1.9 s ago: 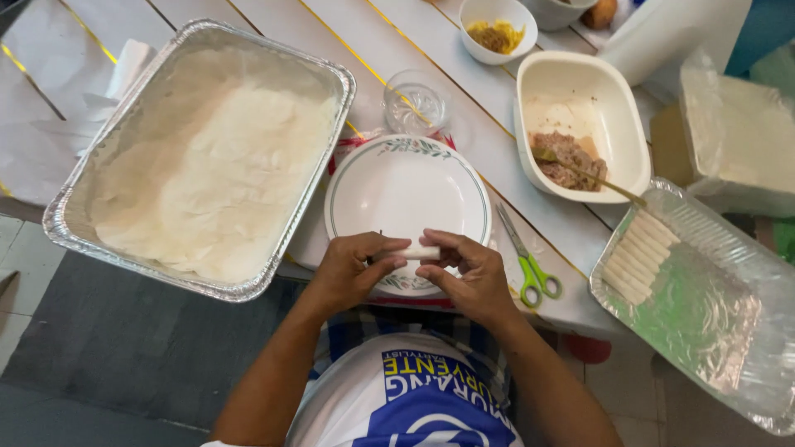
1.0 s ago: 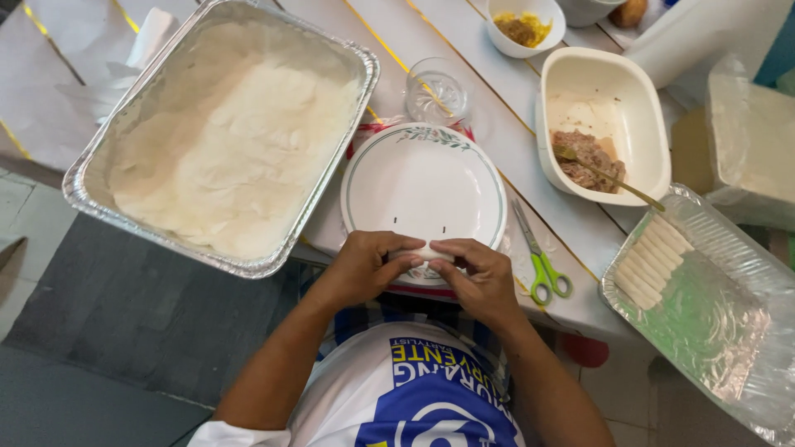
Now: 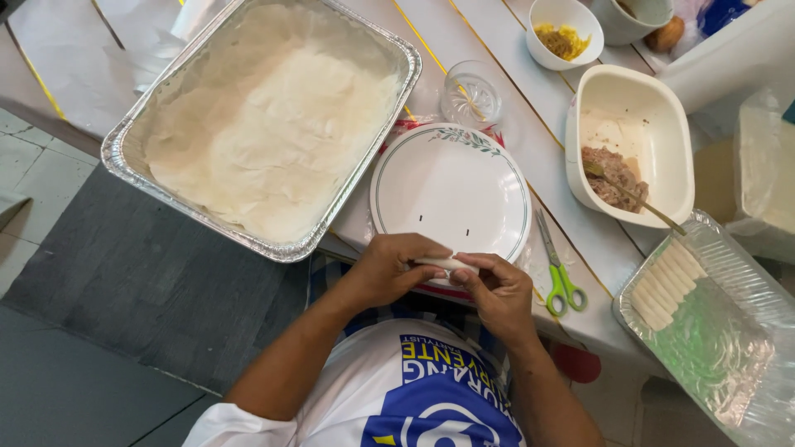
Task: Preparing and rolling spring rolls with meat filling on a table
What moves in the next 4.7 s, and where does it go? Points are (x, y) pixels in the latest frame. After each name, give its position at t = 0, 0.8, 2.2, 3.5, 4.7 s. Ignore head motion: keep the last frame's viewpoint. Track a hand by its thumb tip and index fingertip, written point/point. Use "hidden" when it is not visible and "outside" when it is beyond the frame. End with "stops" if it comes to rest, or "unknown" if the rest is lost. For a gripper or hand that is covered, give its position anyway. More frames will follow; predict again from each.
rolled white spring roll: (447, 263) (455, 263) (450, 271) (502, 305) hidden
left hand: (446, 271)/(451, 250) (450, 271)/(454, 251) (445, 276)/(446, 259) (506, 314)/(516, 297) (659, 324)/(663, 320)
right hand: (458, 271)/(459, 256) (466, 271)/(468, 257) (470, 293)/(488, 262) (527, 320)/(536, 306) (698, 366)/(708, 340)

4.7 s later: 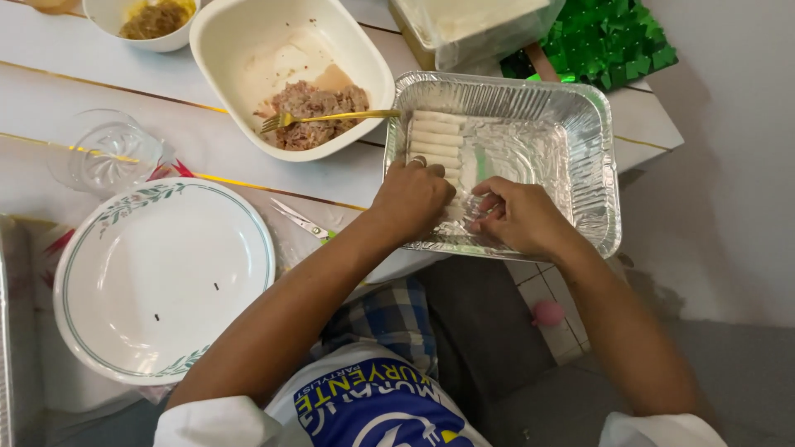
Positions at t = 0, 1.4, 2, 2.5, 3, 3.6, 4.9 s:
left hand: (440, 212)/(441, 204) (427, 197)/(430, 193) (426, 206)/(432, 195) (429, 188)/(432, 178) (365, 219)/(361, 208) (272, 298)/(268, 278) (152, 335)/(143, 327)
right hand: (479, 231)/(476, 196) (475, 234)/(471, 193) (474, 235)/(473, 191) (472, 246)/(489, 217) (414, 327)/(422, 313) (382, 338)/(385, 321) (361, 339)/(361, 327)

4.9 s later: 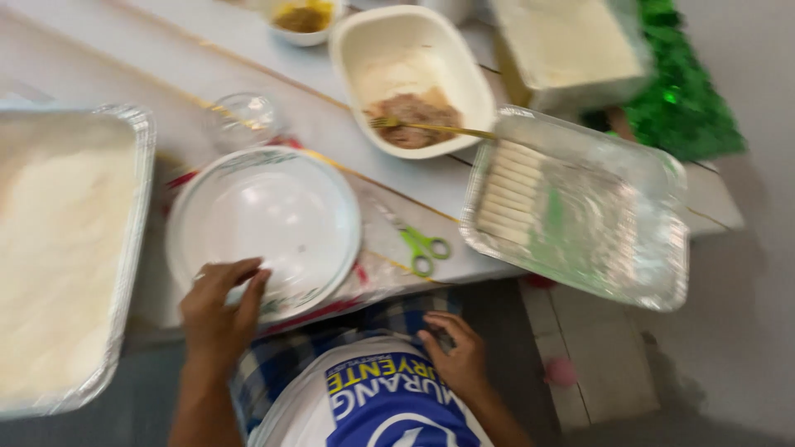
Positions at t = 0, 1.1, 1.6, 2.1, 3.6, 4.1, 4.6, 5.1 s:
left hand: (264, 273)/(259, 264) outside (50, 202)/(23, 200) (8, 203)/outside outside outside outside outside
right hand: (422, 331)/(424, 320) (343, 340)/(342, 320) (342, 337)/(341, 318) (357, 332)/(359, 313) (171, 250)/(154, 235) (137, 190)/(131, 178) (116, 180)/(110, 159) (108, 178)/(108, 168)

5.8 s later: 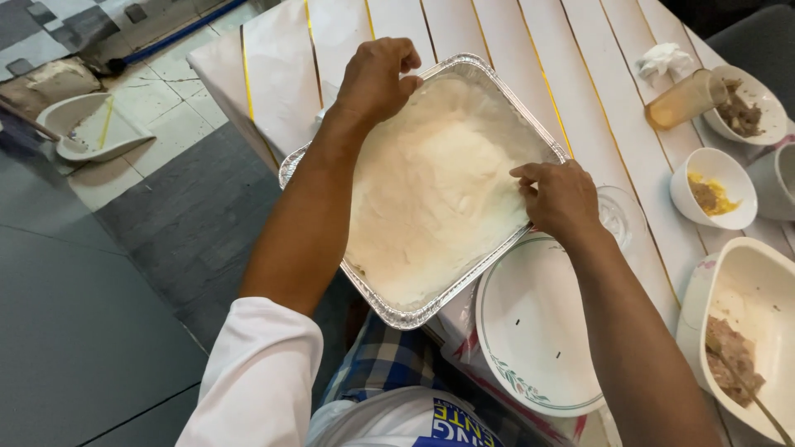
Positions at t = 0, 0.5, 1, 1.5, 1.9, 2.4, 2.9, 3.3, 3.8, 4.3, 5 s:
thin spring roll wrapper: hidden hidden (482, 165) (488, 169) (488, 166) (514, 173) (504, 152) (508, 164) (496, 163) (501, 139) (522, 148)
left hand: (417, 81)/(412, 71) (420, 90)/(415, 80) (421, 86)/(414, 79) (421, 83)/(419, 72) (435, 98)/(437, 93) (473, 209)/(499, 147) (489, 145)/(494, 111) (455, 184)/(504, 126) (460, 157)/(480, 127) (459, 154)/(476, 108) (512, 93)/(517, 88)
right hand: (528, 185)/(514, 176) (529, 186)/(511, 175) (526, 181)/(517, 181) (533, 164)/(522, 159) (547, 160)/(535, 157) (547, 157)/(540, 147) (542, 136)/(539, 131) (543, 134)/(540, 132) (524, 178)/(519, 136) (538, 141)/(537, 141) (574, 150)/(565, 153)

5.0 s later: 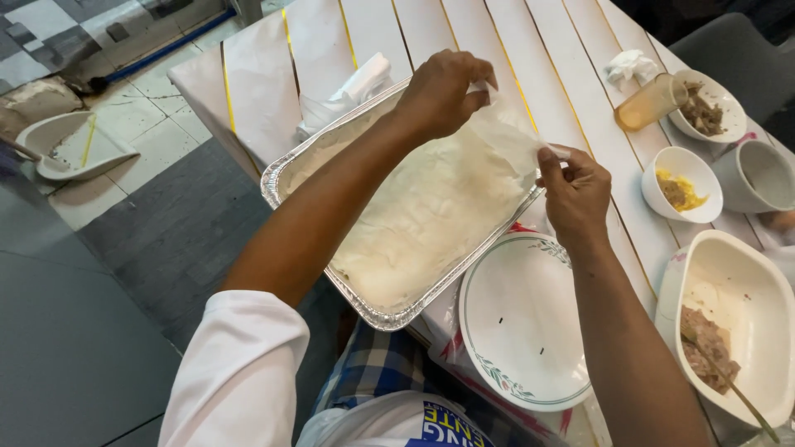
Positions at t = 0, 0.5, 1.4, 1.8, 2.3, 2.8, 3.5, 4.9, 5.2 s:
thin spring roll wrapper: (497, 149) (512, 199) (532, 326) (540, 330) (548, 331) (543, 324) (538, 323) stops
left hand: (485, 98)/(489, 93) (531, 159)/(520, 157) (552, 290)/(550, 281) (562, 296)/(563, 289) (551, 313)/(565, 289) (580, 291)/(580, 283) (577, 294)/(577, 285) (553, 275)/(560, 268) (572, 268)/(580, 256)
right hand: (545, 149)/(537, 152) (554, 246)/(563, 259) (597, 355)/(596, 351) (599, 360)/(623, 338) (611, 330)/(611, 329) (594, 354)/(597, 345) (607, 335)/(604, 332) (602, 336)/(609, 322) (596, 335)/(605, 320)

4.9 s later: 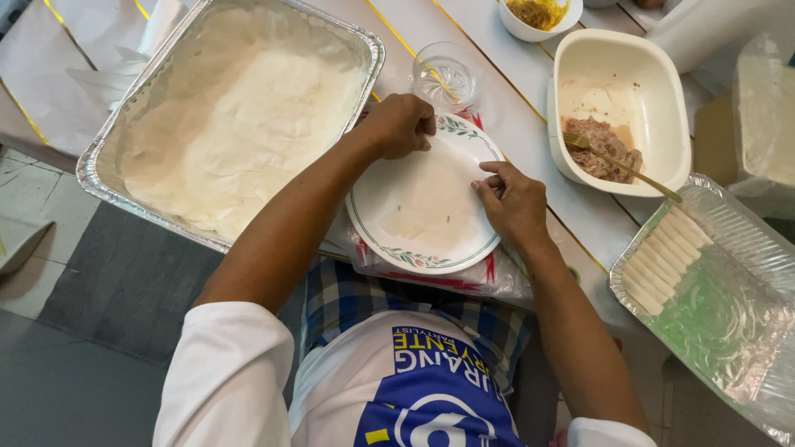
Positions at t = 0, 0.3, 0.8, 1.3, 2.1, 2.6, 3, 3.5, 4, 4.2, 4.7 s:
gold fork: (621, 166) (621, 166) (621, 166) (621, 166) (621, 166) (621, 166) (621, 166) (609, 163) (611, 161) (610, 168) (665, 157)
left hand: (424, 147)/(428, 137) (427, 130)/(429, 115) (405, 263)/(411, 244) (413, 275)/(404, 243) (401, 275)/(393, 242) (399, 276)/(394, 240) (397, 276)/(390, 242) (394, 270)/(386, 239) (393, 267)/(384, 238) (392, 268)/(384, 239) (395, 262)/(390, 234)
right hand: (481, 181)/(484, 166) (477, 183)/(483, 166) (480, 181)/(485, 165) (477, 177)/(483, 162) (472, 176)/(481, 159) (473, 176)/(483, 159) (479, 175)/(486, 161) (599, 172)/(611, 162) (621, 169)/(630, 162) (615, 168)/(617, 166) (699, 178)/(691, 164)

